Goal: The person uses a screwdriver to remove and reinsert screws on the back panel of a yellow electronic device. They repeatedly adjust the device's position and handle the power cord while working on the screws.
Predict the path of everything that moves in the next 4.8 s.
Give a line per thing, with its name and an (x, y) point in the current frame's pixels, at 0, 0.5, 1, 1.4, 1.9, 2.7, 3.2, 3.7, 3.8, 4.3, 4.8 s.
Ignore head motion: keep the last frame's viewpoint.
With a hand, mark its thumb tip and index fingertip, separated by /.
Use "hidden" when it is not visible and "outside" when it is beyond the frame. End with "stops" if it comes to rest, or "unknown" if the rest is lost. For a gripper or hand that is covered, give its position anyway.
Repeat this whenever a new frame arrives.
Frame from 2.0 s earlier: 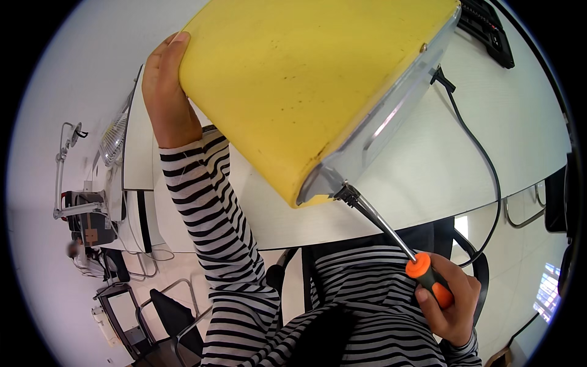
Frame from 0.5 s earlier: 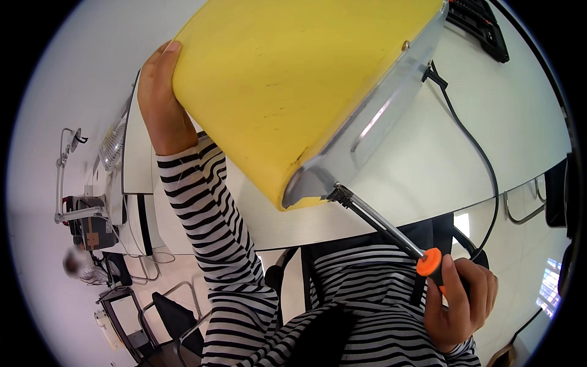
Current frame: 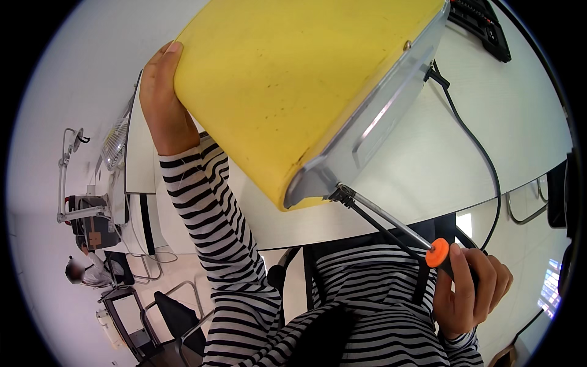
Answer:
orange and black screwdriver: (427, 247) (418, 251) (414, 262) (415, 259) (417, 261) (416, 253) (418, 257) (415, 259) (414, 260) (410, 258) (409, 258)
left hand: (174, 48)/(183, 41) (170, 166)/(139, 139) (421, 294)/(430, 260) (422, 292)/(432, 258) (432, 291)/(439, 256) (429, 284)/(441, 242) (429, 285)/(444, 244) (428, 284)/(443, 246) (430, 284)/(444, 246) (428, 280)/(442, 240) (427, 280)/(441, 237)
right hand: (457, 257)/(460, 243) (440, 273)/(445, 246) (430, 293)/(441, 299) (452, 306)/(452, 268) (437, 287)/(448, 297) (465, 298)/(459, 259) (458, 301)/(461, 271) (434, 309)/(457, 270) (431, 311)/(461, 265) (429, 309)/(455, 266) (427, 303)/(458, 272)

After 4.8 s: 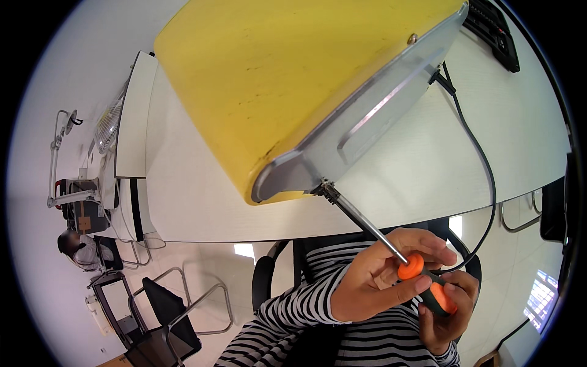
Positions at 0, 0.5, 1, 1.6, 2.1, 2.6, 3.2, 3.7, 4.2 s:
orange and black screwdriver: (404, 260) (401, 261) (401, 261) (473, 243) (470, 236) (450, 241) (413, 269) (417, 229) (428, 242)
yellow device with grey metal panel: (296, 79) (296, 79) (296, 79) (296, 79) (296, 79) (296, 79) (296, 79) (297, 52) (308, 27)
small silver screw: (324, 181) (325, 181) (343, 180) (343, 180) hidden hidden hidden hidden hidden
right hand: (417, 307)/(452, 278) (416, 311)/(442, 278) (417, 314)/(442, 281) (460, 290)/(452, 269) (460, 287)/(452, 264) (444, 289)/(447, 263) (411, 308)/(416, 281) (412, 275)/(410, 252) (430, 296)/(436, 252)

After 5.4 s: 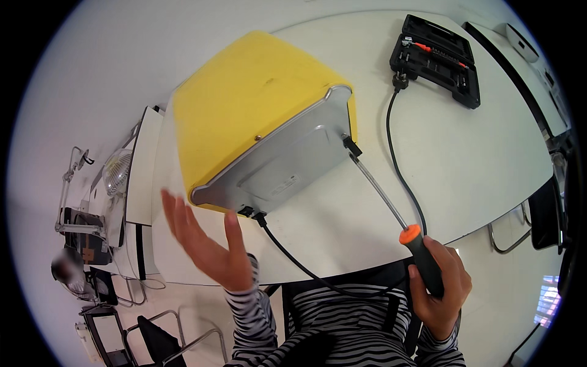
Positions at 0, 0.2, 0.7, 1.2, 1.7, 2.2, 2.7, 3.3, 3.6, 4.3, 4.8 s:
orange and black screwdriver: (406, 229) (402, 216) (392, 208) (391, 209) stops
left hand: (232, 215)/(179, 198) (328, 264)/(319, 234) (386, 238)/(384, 203) (389, 237)/(386, 203) (389, 235)/(388, 202) (388, 235)/(386, 202) stops
right hand: (415, 265)/(430, 237) (411, 253)/(423, 224) (402, 246)/(414, 218) (399, 245)/(412, 218) stops

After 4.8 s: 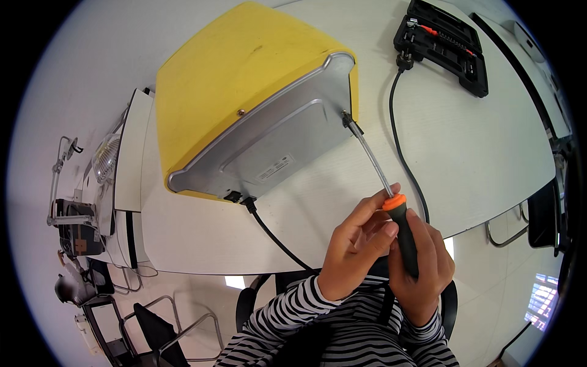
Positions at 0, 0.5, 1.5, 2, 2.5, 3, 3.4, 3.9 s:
left hand: (394, 227)/(391, 188) (400, 219)/(393, 188) (393, 216)/(392, 182) (399, 219)/(393, 185) stops
right hand: (401, 236)/(415, 209) (421, 257)/(416, 216) (400, 259)/(416, 230) (393, 271)/(418, 222) (388, 254)/(411, 227) (396, 262)/(421, 223) (392, 256)/(414, 232) (401, 252)/(407, 231)

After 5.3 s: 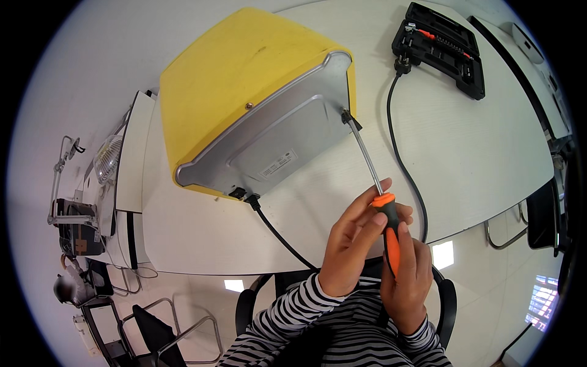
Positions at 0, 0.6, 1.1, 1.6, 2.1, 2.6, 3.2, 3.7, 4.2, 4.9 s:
orange and black screwdriver: (382, 195) (377, 196) (410, 201) (396, 186) (400, 186) (403, 186) (403, 185) (402, 186) (404, 181) (394, 185)
left hand: (387, 217)/(387, 182) (383, 218)/(376, 185) (384, 266)/(381, 208) (246, 145)/(205, 104) (249, 146)/(203, 108) (249, 146)/(206, 109) (249, 147)/(208, 110) (247, 146)/(211, 111) (279, 178)/(242, 138) (393, 211)/(412, 206)
right hand: (392, 251)/(404, 224) (381, 264)/(407, 223) (409, 240)/(427, 214) (405, 227)/(421, 198) (407, 228)/(422, 199) (407, 227)/(422, 200) (409, 227)/(422, 200) (406, 227)/(417, 202) (428, 212)/(396, 201) (424, 218)/(391, 213)

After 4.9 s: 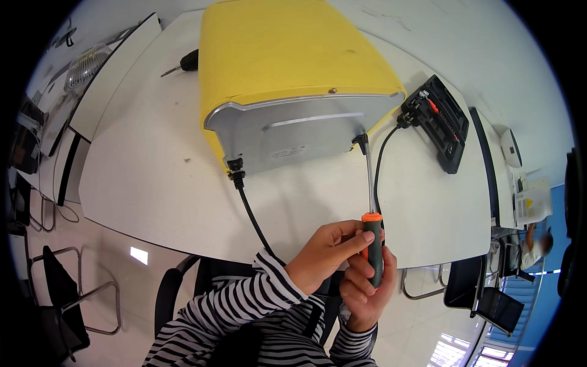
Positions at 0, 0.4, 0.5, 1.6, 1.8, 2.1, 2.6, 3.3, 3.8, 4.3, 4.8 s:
left hand: (370, 234)/(379, 235) (373, 237)/(377, 231) (375, 240)/(375, 231) (379, 235)/(379, 226) (380, 236)/(379, 225) (379, 235)/(377, 222) (378, 235)/(376, 220) (376, 232)/(376, 226) (374, 238)/(380, 231) (380, 240)/(384, 229) (376, 237)/(380, 223)
right hand: (383, 248)/(361, 235) (372, 265)/(368, 242) (357, 265)/(374, 242) (364, 262)/(386, 246) (370, 262)/(391, 251) (365, 269)/(391, 247) (354, 266)/(393, 251) (359, 268)/(388, 251) (380, 269)/(379, 248) (397, 262)/(363, 250) (379, 260)/(374, 249)

